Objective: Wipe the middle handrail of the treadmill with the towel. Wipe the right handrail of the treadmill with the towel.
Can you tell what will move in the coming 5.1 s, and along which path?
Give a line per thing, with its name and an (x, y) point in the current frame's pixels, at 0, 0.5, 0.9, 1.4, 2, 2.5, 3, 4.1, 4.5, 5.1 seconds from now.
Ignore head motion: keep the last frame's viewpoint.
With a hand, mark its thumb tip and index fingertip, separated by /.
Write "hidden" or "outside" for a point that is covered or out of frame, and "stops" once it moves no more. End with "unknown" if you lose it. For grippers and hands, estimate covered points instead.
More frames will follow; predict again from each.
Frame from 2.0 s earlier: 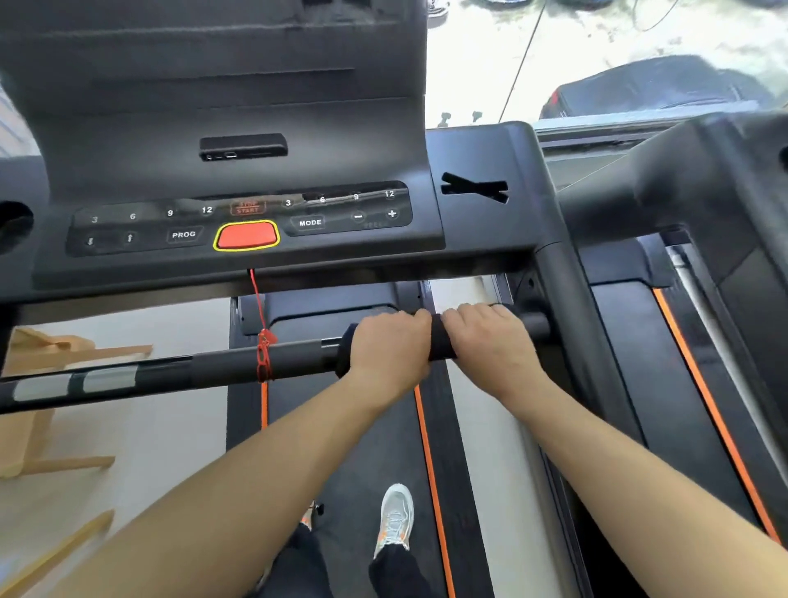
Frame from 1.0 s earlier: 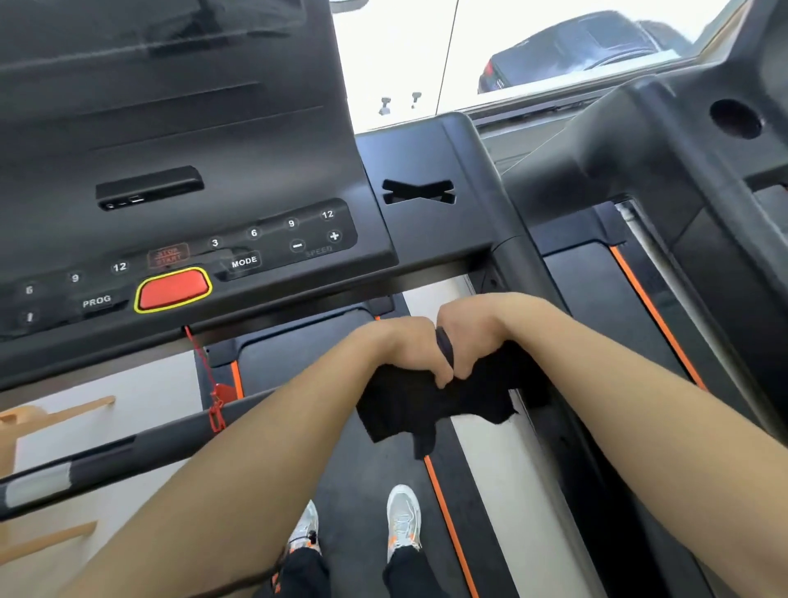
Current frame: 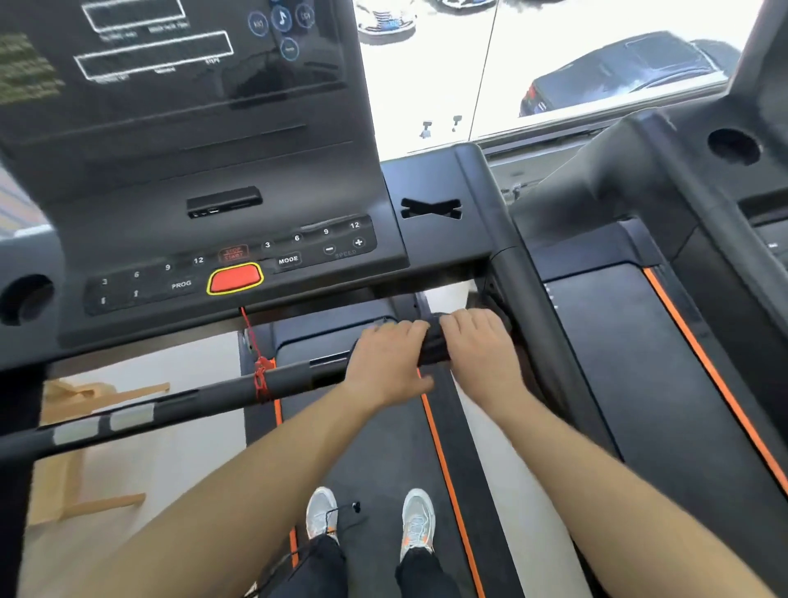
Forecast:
black towel: (435, 342) (427, 351) (471, 264) (448, 187) (448, 191) (466, 182) (463, 218) (511, 285) (500, 263) (528, 344)
left hand: (432, 371)/(421, 337) (408, 348)/(415, 331) (442, 211)/(453, 197) (456, 187)/(433, 160) (458, 187)/(441, 158) (464, 142)/(462, 152) (494, 247)/(482, 213) (499, 253)/(485, 282) (516, 267)/(490, 288) (562, 378)/(527, 365)
right hand: (462, 349)/(453, 332) (450, 343)/(439, 296) (499, 199)/(500, 191) (467, 187)/(487, 158) (471, 186)/(487, 161) (476, 142)/(461, 153) (507, 246)/(515, 219) (535, 277)/(520, 266) (532, 262)/(511, 279) (575, 370)/(555, 376)

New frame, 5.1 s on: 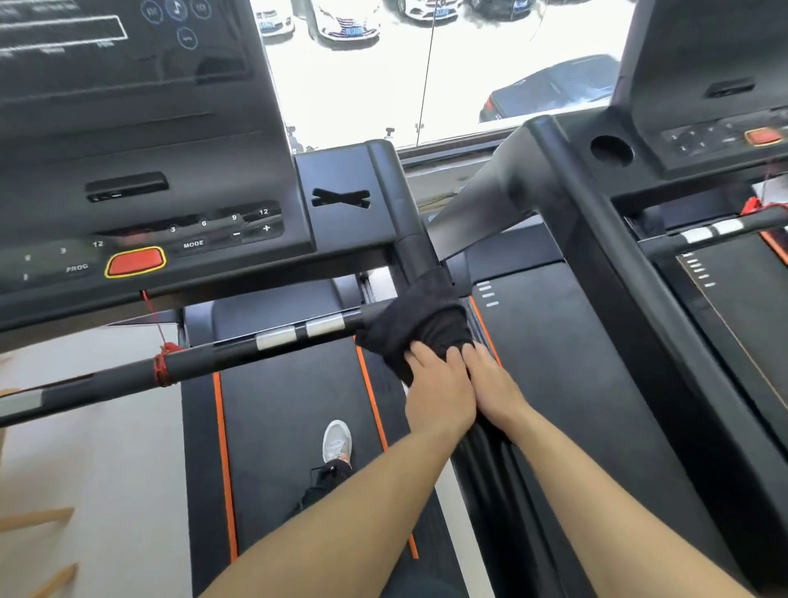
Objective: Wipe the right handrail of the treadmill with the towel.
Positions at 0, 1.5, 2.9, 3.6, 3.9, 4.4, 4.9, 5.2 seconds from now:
black towel: (425, 323) (451, 398) outside outside outside outside outside outside
left hand: (449, 351)/(425, 343) (468, 400)/(456, 411) outside outside (504, 588)/(520, 578) outside/(511, 577) outside outside
right hand: (465, 345)/(452, 353) (483, 386)/(472, 402) outside outside outside outside outside outside

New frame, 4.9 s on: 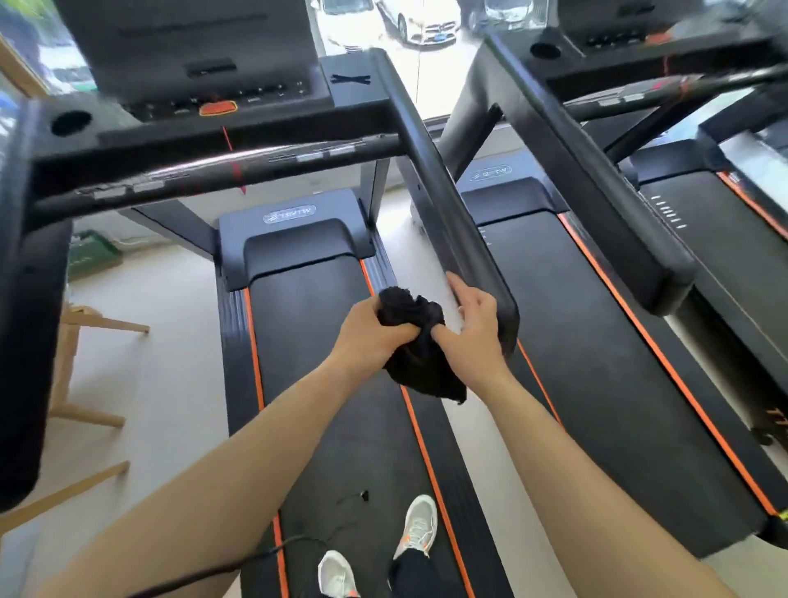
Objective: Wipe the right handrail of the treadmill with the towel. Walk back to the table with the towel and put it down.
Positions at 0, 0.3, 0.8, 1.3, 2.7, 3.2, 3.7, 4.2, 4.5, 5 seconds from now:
black towel: (419, 343) (260, 413) outside outside outside outside outside outside outside outside
left hand: (414, 333)/(412, 316) (276, 394)/(254, 363) outside outside outside outside outside outside outside outside
right hand: (432, 329)/(439, 282) (292, 387)/(286, 393) outside outside outside outside outside outside outside outside

